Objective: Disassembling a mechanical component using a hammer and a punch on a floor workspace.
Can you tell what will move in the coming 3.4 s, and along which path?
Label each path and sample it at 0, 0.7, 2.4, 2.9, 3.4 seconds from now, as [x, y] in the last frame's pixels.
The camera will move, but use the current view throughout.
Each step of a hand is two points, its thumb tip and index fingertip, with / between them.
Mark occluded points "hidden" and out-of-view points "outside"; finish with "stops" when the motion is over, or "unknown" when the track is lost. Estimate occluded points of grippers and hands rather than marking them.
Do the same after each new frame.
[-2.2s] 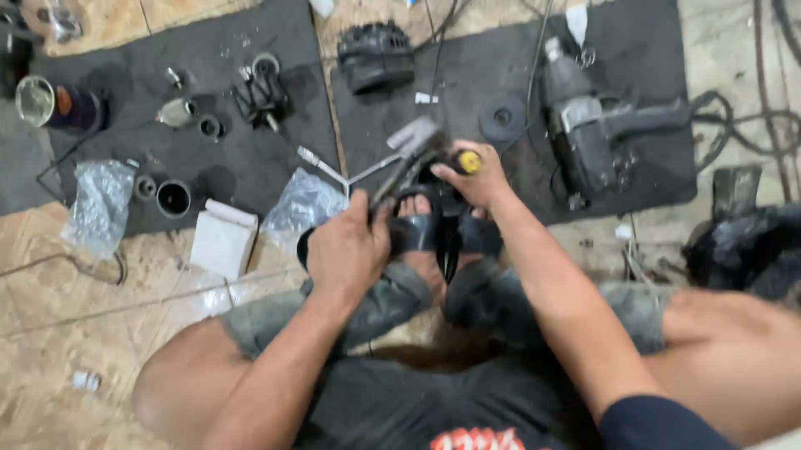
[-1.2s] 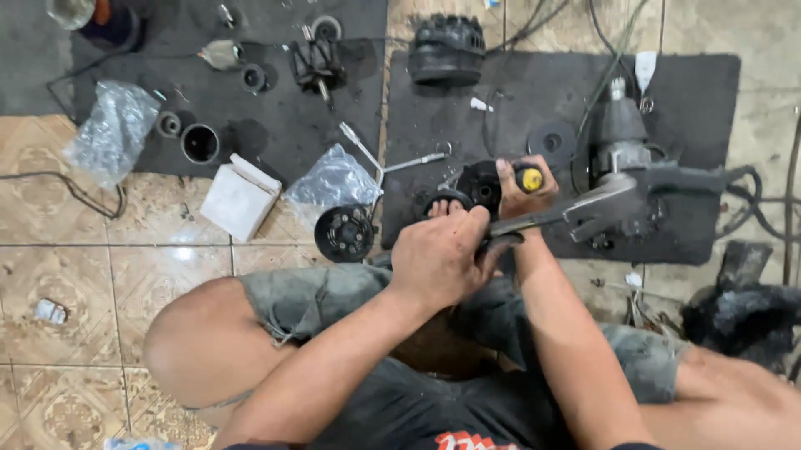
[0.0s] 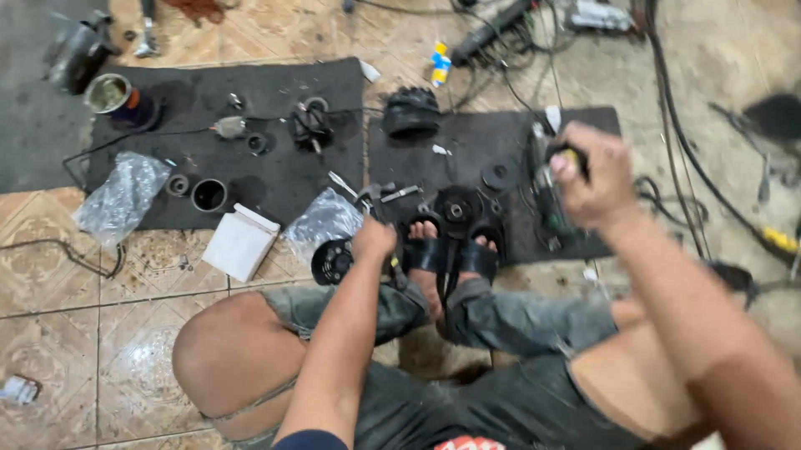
yellow and black screwdriver: [563, 162] [555, 168] hidden hidden [491, 242]
left hand: [389, 226]/[374, 226] [340, 111]/[325, 110] outside outside outside

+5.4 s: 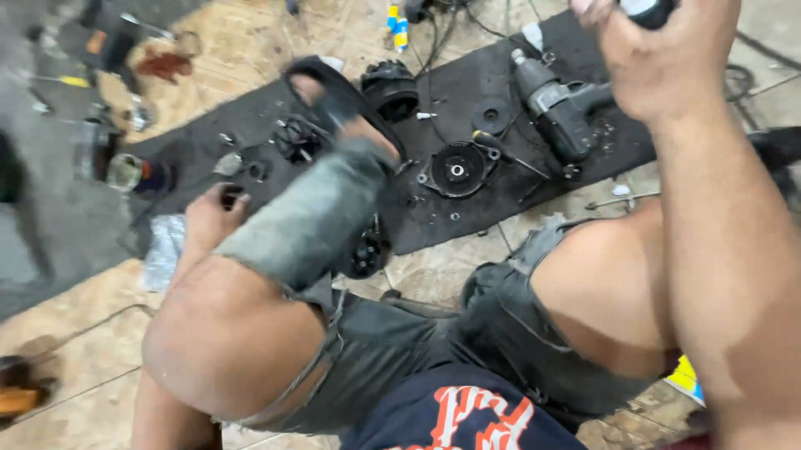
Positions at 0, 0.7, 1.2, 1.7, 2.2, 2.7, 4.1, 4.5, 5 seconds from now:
claw hammer: hidden [306, 151] [319, 102] [299, 90] [268, 34] [288, 55] [287, 79] stops
dark green screwdriver with metal cap: [645, 10] [563, 53] [565, 50] [476, 72] [485, 93] stops
left hand: [242, 202]/[236, 192] [309, 140]/[309, 141] [325, 110]/[315, 104] [287, 123]/[289, 104] [260, 78]/[252, 58] [279, 89]/[268, 63] [277, 103]/[270, 84] stops
right hand: [609, 1]/outside [541, 80]/[557, 57] [534, 68]/[557, 49] [455, 71]/[459, 76] [468, 84]/[473, 101] stops

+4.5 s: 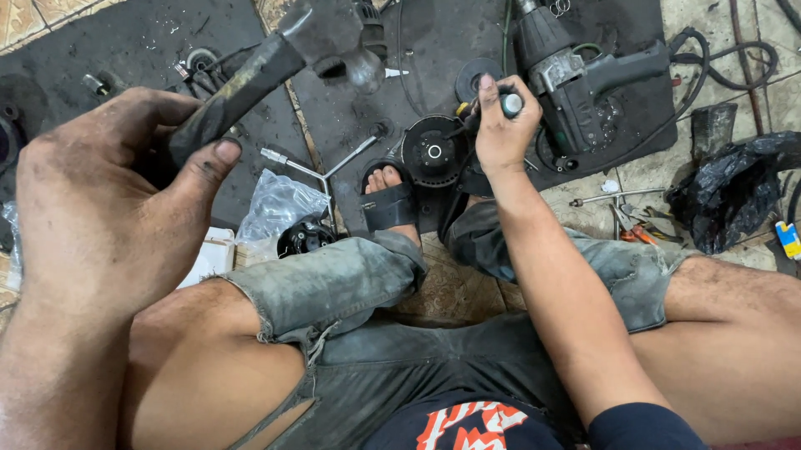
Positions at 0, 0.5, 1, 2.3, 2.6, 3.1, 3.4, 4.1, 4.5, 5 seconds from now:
claw hammer: [229, 106] [226, 112] [236, 125] [429, 228] [399, 185] [383, 173] [388, 172] [386, 168] [400, 196] [383, 162]
dark green screwdriver with metal cap: [508, 105] [508, 104] [461, 111] [455, 139] [447, 128] [453, 132] [442, 151] [433, 150] [438, 137] [432, 155]
left hand: [216, 153]/[193, 116] [215, 158]/[195, 122] [219, 171]/[207, 142] [421, 289]/[410, 204] [402, 214]/[377, 213] [386, 203]/[363, 209] [396, 197]/[371, 207] [378, 191]/[371, 170] [387, 214]/[379, 210] [393, 187]/[362, 190]
right hand: [486, 80]/[488, 102] [484, 79]/[488, 101] [430, 102]/[444, 110] [429, 126]/[444, 133] [422, 127]/[438, 132] [425, 136]/[445, 108] [420, 138]/[423, 118] [419, 155]/[432, 147] [422, 138]/[437, 131] [413, 162]/[428, 151]

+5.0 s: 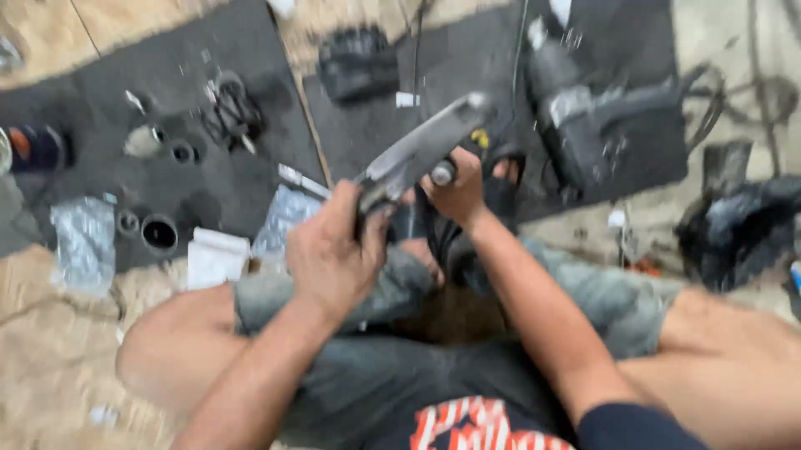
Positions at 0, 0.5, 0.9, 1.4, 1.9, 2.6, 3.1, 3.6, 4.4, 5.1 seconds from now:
claw hammer: [382, 188] [424, 214] [407, 197] [433, 219] [409, 191] [408, 196] [388, 176] [337, 158] [318, 169] [318, 169]
dark green screwdriver with metal cap: [442, 174] [474, 158] [464, 162] [469, 162] [471, 152] [474, 138] [482, 124] [476, 136] [462, 121] [461, 113]
left hand: [388, 211]/[361, 211] [411, 236]/[394, 224] [397, 228]/[385, 197] [417, 240]/[400, 215] [399, 220]/[376, 213] [399, 218]/[379, 185] [387, 200]/[364, 197] [348, 161]/[330, 177] [465, 155]/[461, 102] [456, 139]/[463, 109]
right hand: [423, 179]/[437, 170] [443, 139]/[456, 150] [442, 156]/[457, 156] [443, 156]/[455, 149] [510, 120]/[490, 118] [443, 133]/[457, 134] [453, 145]/[465, 121] [455, 133]/[489, 127] [457, 113]/[495, 91] [455, 116]/[475, 102]

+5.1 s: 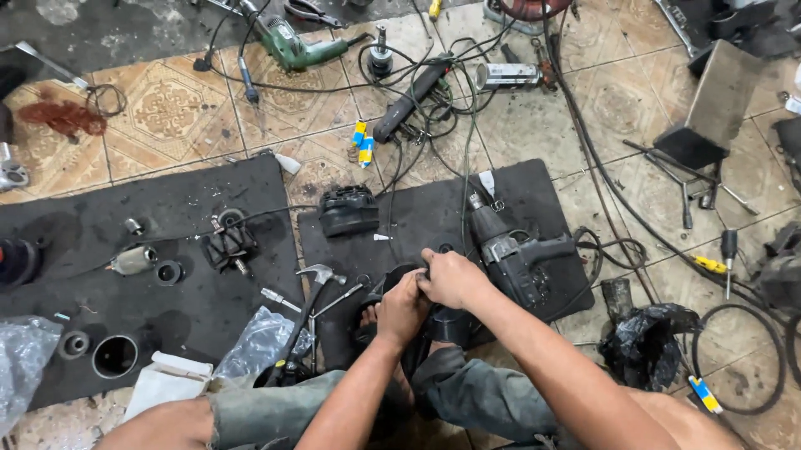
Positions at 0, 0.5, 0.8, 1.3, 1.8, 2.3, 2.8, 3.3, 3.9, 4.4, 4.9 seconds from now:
dark green screwdriver with metal cap: [424, 275] [430, 275] [423, 286] [422, 291] [427, 291] [431, 283] [430, 287] [427, 291] [412, 289] stops
left hand: [420, 293]/[425, 272] [422, 290]/[425, 272] [427, 299]/[427, 275] [429, 298]/[429, 283] [430, 307]/[430, 291] [429, 302]/[427, 275] [417, 299]/[425, 272] [412, 300]/[417, 274] [412, 297]/[412, 279] stops
right hand: [423, 276]/[433, 267] [426, 276]/[452, 268] [425, 289]/[435, 277] [426, 295]/[428, 277] [437, 293]/[431, 285] [432, 294]/[447, 283] [442, 315]/[429, 277] [430, 306]/[424, 276] [434, 308]/[430, 280] [417, 305]/[422, 296] [413, 284]/[414, 281]

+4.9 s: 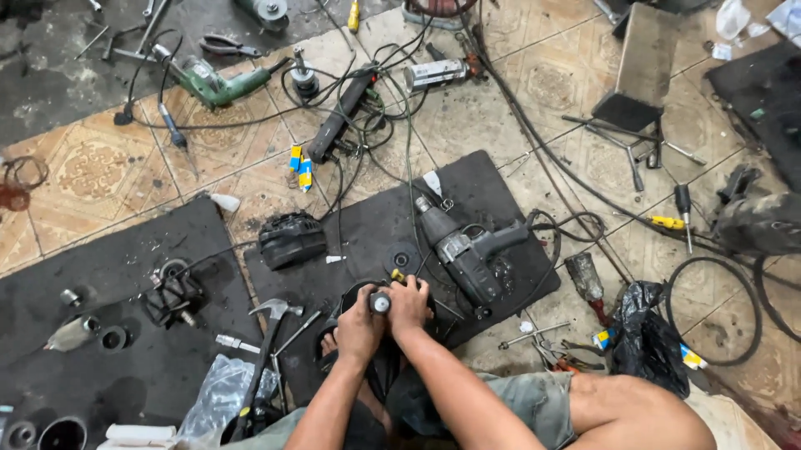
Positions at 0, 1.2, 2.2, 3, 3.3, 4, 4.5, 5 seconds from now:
dark green screwdriver with metal cap: [379, 304] [380, 304] [378, 307] [393, 315] [395, 312] [378, 311] [319, 336] [333, 332]
left hand: [376, 312]/[374, 290] [381, 317]/[382, 289] [381, 312]/[378, 289] [375, 314]/[381, 294] [380, 319]/[388, 297] [383, 316]/[382, 297] [347, 333]/[335, 326] [353, 321]/[345, 319]
right hand: [382, 293]/[382, 289] [394, 300]/[388, 295] [384, 302]/[381, 307] [382, 305]/[384, 309] [391, 312]/[393, 310] [383, 306]/[381, 304] [389, 291]/[392, 281] [387, 292]/[392, 285]

